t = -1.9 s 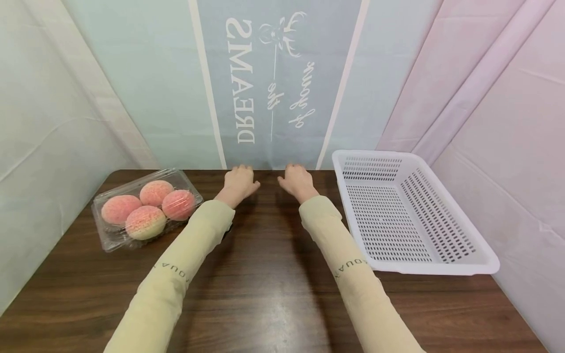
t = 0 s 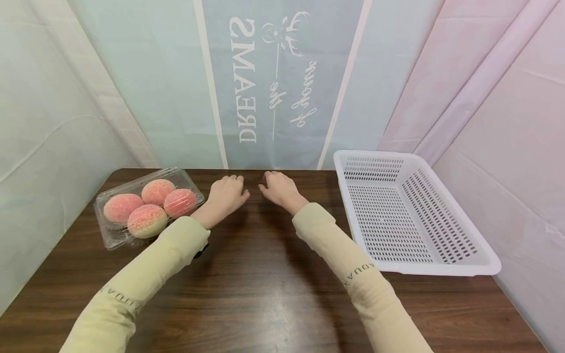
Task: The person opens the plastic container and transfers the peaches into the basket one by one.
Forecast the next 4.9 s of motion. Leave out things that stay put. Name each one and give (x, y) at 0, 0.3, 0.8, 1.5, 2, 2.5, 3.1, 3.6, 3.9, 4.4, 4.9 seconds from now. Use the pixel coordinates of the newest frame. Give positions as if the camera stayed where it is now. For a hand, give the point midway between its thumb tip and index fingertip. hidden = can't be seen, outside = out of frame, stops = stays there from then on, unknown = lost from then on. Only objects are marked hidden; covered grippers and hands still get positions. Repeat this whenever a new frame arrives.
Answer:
left hand: (245, 190) (241, 189) (235, 182) (224, 179) (213, 178) (204, 179) (187, 180) (176, 181) (165, 180) (150, 182) (137, 184)
right hand: (266, 183) (264, 182) (260, 182) (254, 182) (251, 183) (248, 183) (241, 184) (235, 183) (231, 185) (228, 186) (223, 186)

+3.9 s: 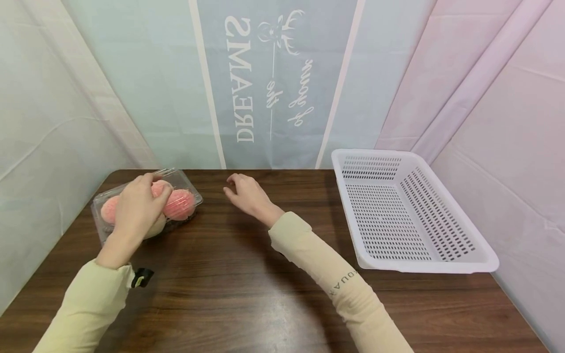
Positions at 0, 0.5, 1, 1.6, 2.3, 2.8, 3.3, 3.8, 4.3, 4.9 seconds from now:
left hand: (162, 182) (146, 184) (133, 186) (120, 188) (105, 195) (94, 202) (82, 215) (84, 221) (88, 224) (93, 226)
right hand: (229, 185) (226, 187) (221, 187) (215, 186) (212, 186) (209, 187) (208, 188) (204, 190) (203, 192) (200, 195)

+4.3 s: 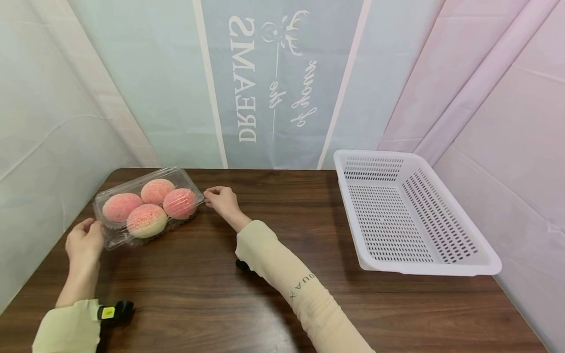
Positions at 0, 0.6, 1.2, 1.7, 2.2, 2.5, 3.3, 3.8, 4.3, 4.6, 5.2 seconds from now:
clear plastic container of peaches: (148, 207) (149, 208) (149, 207) (155, 206) (161, 206) (164, 205) (169, 204) (172, 204) (177, 203) (180, 202) (186, 202)
left hand: (91, 224) (95, 226) (97, 225) (103, 224) (110, 221) (114, 219) (118, 215) (120, 214) (124, 212) (128, 211) (138, 207)
right hand: (206, 192) (202, 196) (202, 197) (206, 199) (211, 200) (213, 200) (218, 199) (219, 200) (224, 200) (227, 199) (233, 199)

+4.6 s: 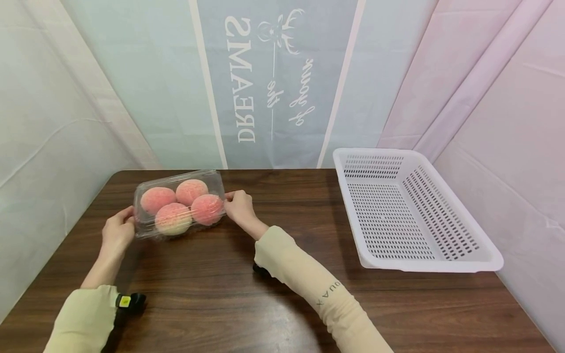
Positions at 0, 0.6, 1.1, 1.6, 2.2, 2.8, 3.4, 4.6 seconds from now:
clear plastic container of peaches: (180, 203) (186, 202) (192, 201) (198, 200) (203, 200) (208, 199) (214, 198) (226, 199)
left hand: (129, 212) (139, 209) (144, 207) (151, 205) (157, 204) (163, 202) (170, 201) (182, 199)
right hand: (227, 199) (233, 198) (237, 198) (242, 199) (247, 199) (252, 200) (258, 200) (269, 202)

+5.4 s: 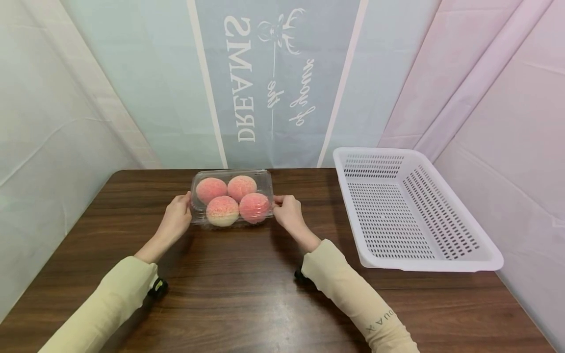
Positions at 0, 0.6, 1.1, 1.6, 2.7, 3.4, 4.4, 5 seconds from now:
clear plastic container of peaches: (232, 198) (237, 198) (241, 198) (246, 197) (255, 197) stops
left hand: (189, 197) (195, 197) (199, 197) (204, 196) (214, 195) (218, 193) (216, 198) (216, 203)
right hand: (276, 202) (281, 202) (284, 203) (289, 202) (298, 202) (301, 202) (302, 205) (301, 208)

